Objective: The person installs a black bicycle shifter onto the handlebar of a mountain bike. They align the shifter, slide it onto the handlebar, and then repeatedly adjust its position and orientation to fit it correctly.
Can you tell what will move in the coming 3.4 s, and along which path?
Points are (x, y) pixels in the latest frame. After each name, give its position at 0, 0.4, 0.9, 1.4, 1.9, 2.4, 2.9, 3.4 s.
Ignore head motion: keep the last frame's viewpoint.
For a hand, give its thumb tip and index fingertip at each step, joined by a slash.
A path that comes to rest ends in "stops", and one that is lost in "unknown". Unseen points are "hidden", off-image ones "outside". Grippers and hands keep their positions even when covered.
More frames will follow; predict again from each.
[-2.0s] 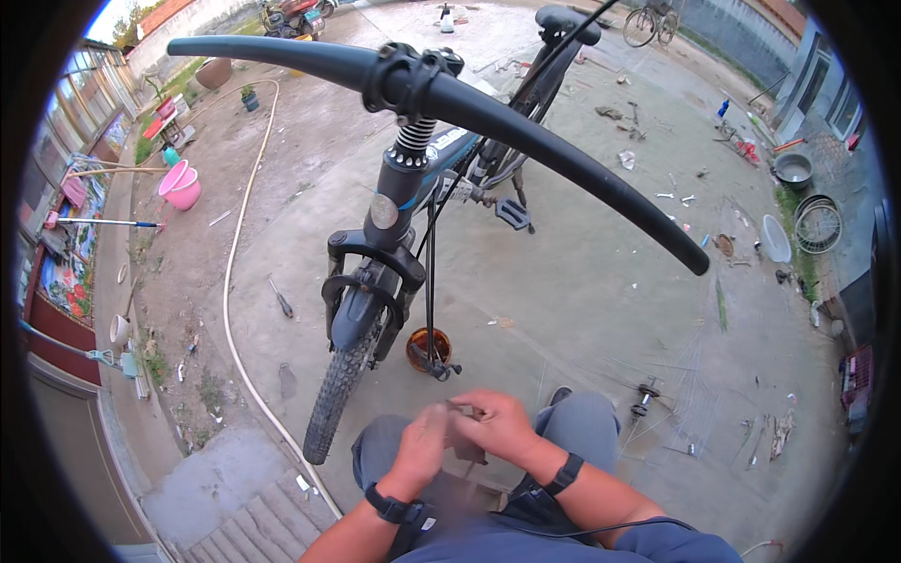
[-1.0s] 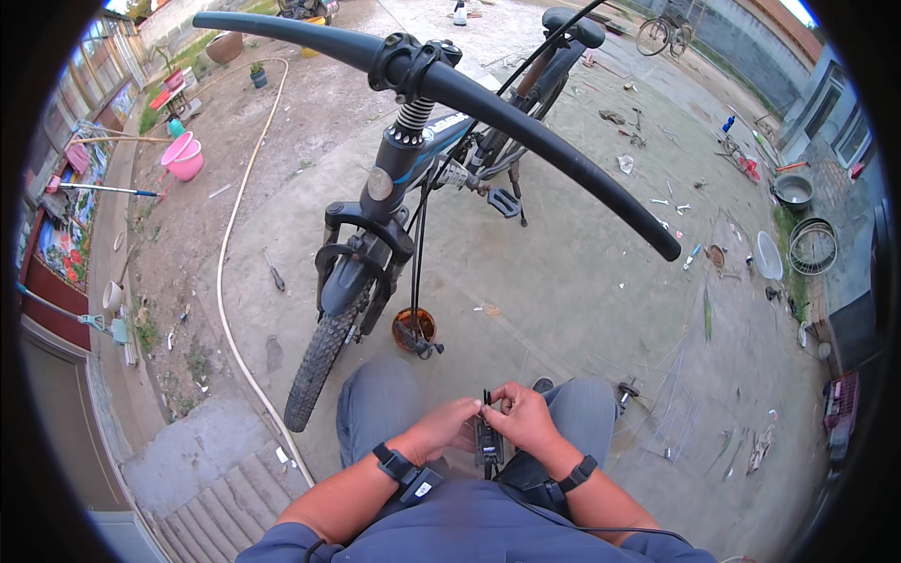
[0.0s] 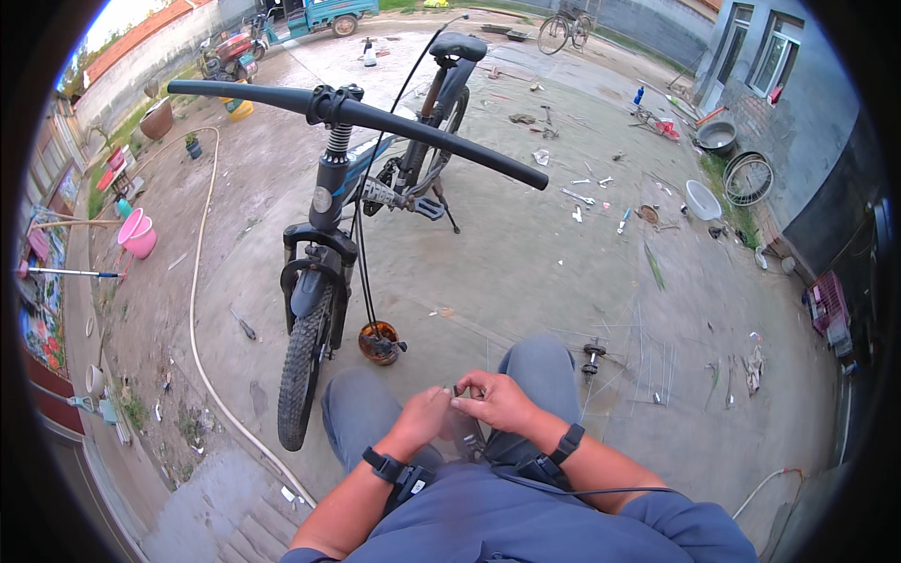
black folding hex key multi-tool: (466, 429) (465, 429) (466, 429) (464, 417) (457, 362) (442, 350) (434, 360) (436, 358)
left hand: (446, 390)/(454, 404) (443, 392)/(450, 407) (446, 389)/(445, 405) (443, 379)/(444, 394) (431, 383)/(456, 384) (437, 394)/(430, 365) (446, 394)/(436, 371) (437, 386)/(440, 373)
right hand: (456, 403)/(459, 392) (458, 419)/(458, 408) (458, 419)/(461, 426) (458, 414)/(459, 415) (464, 352)/(450, 352) (454, 332)/(446, 339) (441, 348)/(433, 350) (445, 351)/(435, 351)

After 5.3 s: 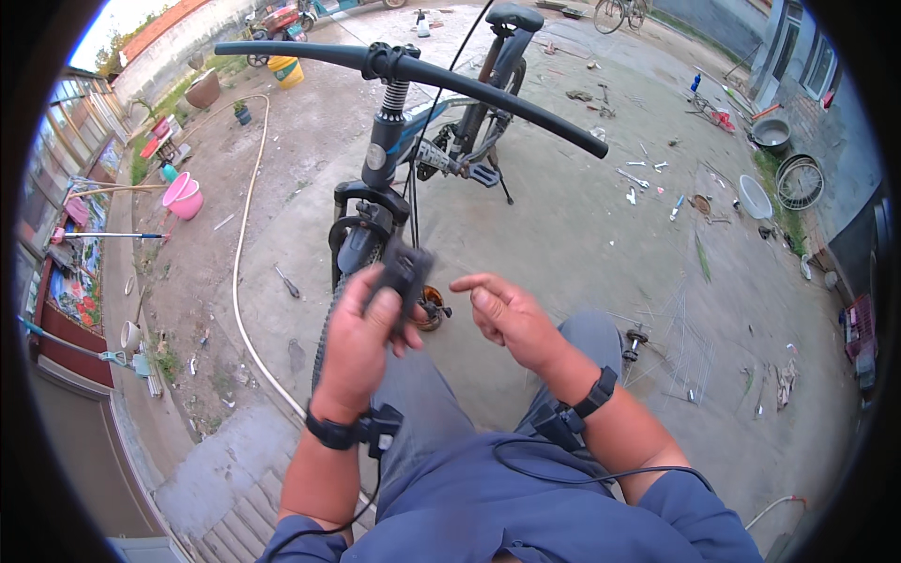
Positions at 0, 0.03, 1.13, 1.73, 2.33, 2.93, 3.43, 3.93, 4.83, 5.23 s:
black folding hex key multi-tool: (400, 281) (382, 265) (323, 95) (323, 90) (320, 85) (325, 55) (311, 65) (327, 68) (317, 64) (333, 57)
left hand: (389, 295)/(393, 271) (373, 277)/(382, 258) (297, 83)/(321, 102) (296, 80)/(319, 97) (308, 66)/(316, 88) (312, 65)/(326, 28) (325, 94)/(297, 51) (299, 101)/(333, 32) (285, 95)/(285, 37) (299, 71)/(335, 19)
right hand: (475, 289)/(452, 287) (472, 278)/(449, 277) (349, 70)/(336, 94) (352, 68)/(343, 92) (355, 66)/(347, 89) (363, 59)/(323, 96) (360, 51)/(326, 66) (357, 45)/(339, 85) (381, 42)/(354, 91) (375, 41)/(347, 82)

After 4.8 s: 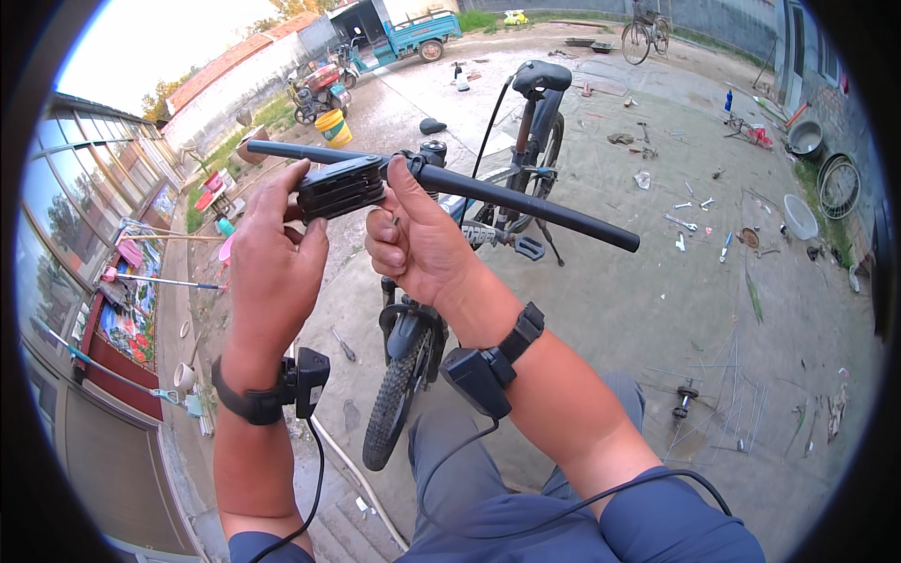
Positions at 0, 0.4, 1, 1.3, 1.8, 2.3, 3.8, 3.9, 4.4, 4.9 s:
black folding hex key multi-tool: (341, 187) (354, 181) (345, 208) (334, 189) (361, 204) (354, 198) (343, 201) stops
left hand: (315, 222)/(305, 163) (322, 204)/(345, 152) (345, 202)/(358, 205) (336, 213)/(332, 174) (343, 217)/(357, 164) (310, 178)/(358, 201) (336, 233)/(329, 205) (327, 236)/(315, 190) (320, 226)/(321, 188) (305, 194)/(346, 214)
right hand: (400, 157)/(381, 209) (395, 151)/(374, 199) (385, 172)/(390, 209) (379, 181)/(365, 207) (382, 161)/(385, 200) (383, 167)/(374, 197) (382, 163)/(384, 205) (390, 161)/(392, 203) (369, 173)/(371, 206) (367, 172)/(356, 197)

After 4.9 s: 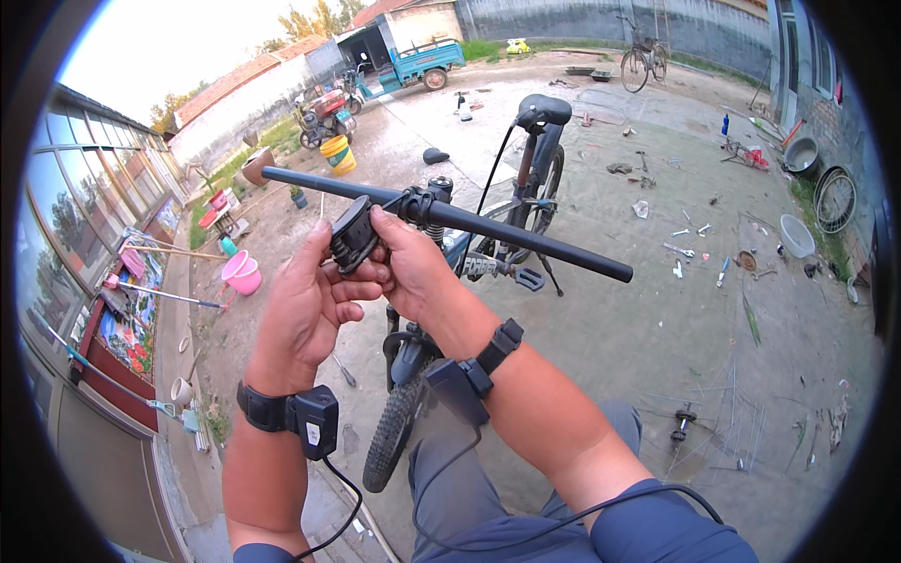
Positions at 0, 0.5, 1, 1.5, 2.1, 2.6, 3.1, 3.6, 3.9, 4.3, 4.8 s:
black folding hex key multi-tool: (353, 235) (352, 227) (347, 240) (345, 233) (349, 228) (348, 227) (351, 206) (361, 206) (365, 225) (372, 224) (365, 233)
left hand: (321, 224)/(358, 244) (331, 259)/(327, 207) (348, 260)/(341, 219) (328, 228)/(333, 231) (327, 221)/(338, 230) (327, 218)/(334, 231) (345, 202)/(330, 183) (357, 226)/(385, 186) (368, 263)/(353, 202) (350, 262)/(377, 212) (369, 251)/(355, 238)
right hand: (378, 204)/(367, 228) (405, 199)/(380, 231) (379, 200)/(376, 245) (373, 219)/(373, 232) (378, 206)/(377, 226) (373, 205)/(373, 224) (381, 211)/(374, 233) (401, 190)/(374, 224) (393, 199)/(377, 224) (401, 189)/(387, 233) (399, 189)/(394, 230)

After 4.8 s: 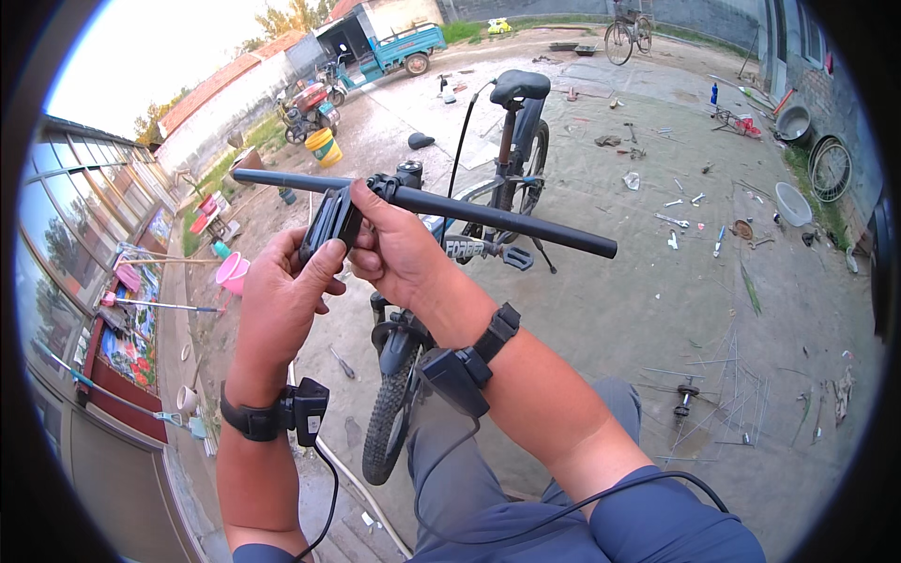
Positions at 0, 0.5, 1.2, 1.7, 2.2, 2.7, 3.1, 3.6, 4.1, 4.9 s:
black folding hex key multi-tool: (331, 227) (313, 203) (322, 209) (335, 221) (323, 218) (333, 199) (324, 207) (339, 220) (332, 225) (314, 194)
left hand: (334, 245)/(324, 233) (291, 232)/(296, 171) (337, 222)/(309, 179) (326, 255)/(319, 206) (318, 250)/(301, 214) (296, 218)/(324, 176) (341, 228)/(309, 192) (317, 258)/(345, 202) (333, 242)/(323, 227) (286, 203)/(283, 188)
right hand: (362, 178)/(361, 221) (360, 173)/(353, 219) (354, 175)/(348, 217) (356, 171)/(361, 207) (364, 184)/(356, 214) (360, 172)/(344, 207) (361, 177)/(348, 207) (358, 173)/(356, 214) (352, 184)/(350, 216) (348, 209)/(345, 206)

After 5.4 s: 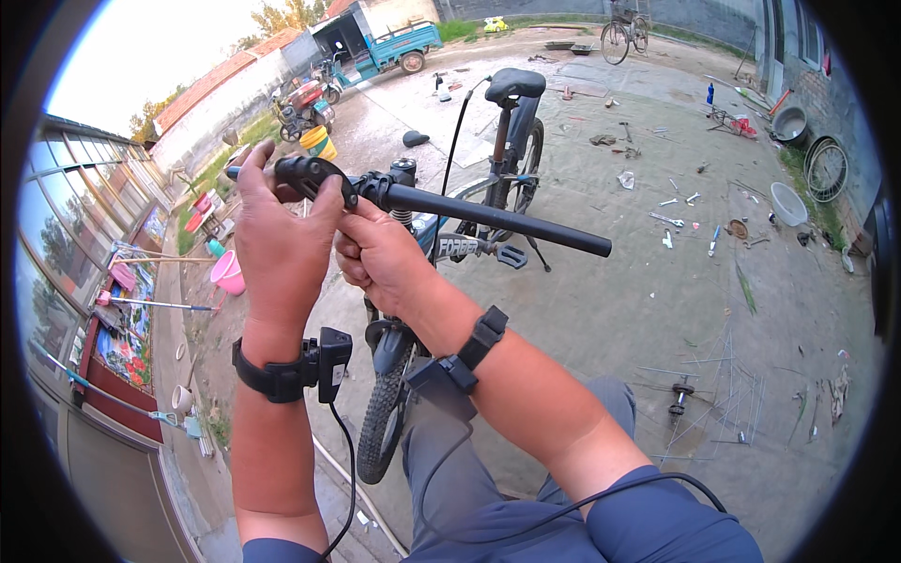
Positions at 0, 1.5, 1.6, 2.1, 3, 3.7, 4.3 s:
black folding hex key multi-tool: (313, 180) (321, 209) (321, 208) (316, 184) (321, 175) (358, 217) (337, 213)
left hand: (333, 178)/(281, 150) (311, 243)/(297, 223) (308, 239)/(295, 219) (316, 163)/(302, 153) (343, 164)/(298, 133) (372, 254)/(384, 213) (348, 243)/(316, 181)
right hand: (337, 214)/(329, 205) (392, 201)/(385, 184) (401, 194)/(396, 177) (460, 195)/(471, 175) (604, 255)/(582, 259) (605, 240)/(608, 269) (606, 240)/(607, 266)

